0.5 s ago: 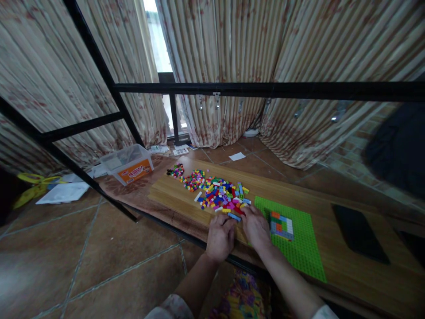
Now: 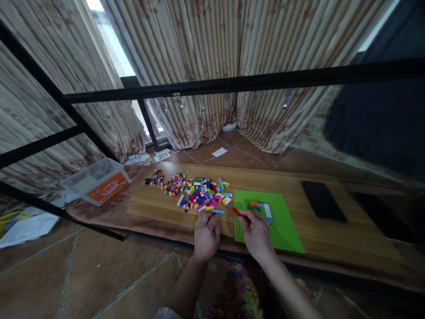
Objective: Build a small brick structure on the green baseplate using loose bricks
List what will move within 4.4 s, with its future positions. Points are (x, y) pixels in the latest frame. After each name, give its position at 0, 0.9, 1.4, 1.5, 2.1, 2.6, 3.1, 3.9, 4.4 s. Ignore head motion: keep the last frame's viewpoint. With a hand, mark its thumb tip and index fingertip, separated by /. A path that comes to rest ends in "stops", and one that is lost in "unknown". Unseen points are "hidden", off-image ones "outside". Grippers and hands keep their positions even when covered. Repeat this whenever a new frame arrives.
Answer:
long red brick: (236, 212) (284, 215) (263, 201) (263, 201) (262, 203) (262, 203) (262, 205) stops
right hand: (242, 217)/(237, 215) (287, 216)/(285, 215) (270, 204)/(265, 202) (268, 203)/(263, 203) (266, 204)/(260, 202) (269, 204)/(263, 203) (264, 209)/(260, 207) (259, 213)/(258, 203) (258, 212)/(257, 202)

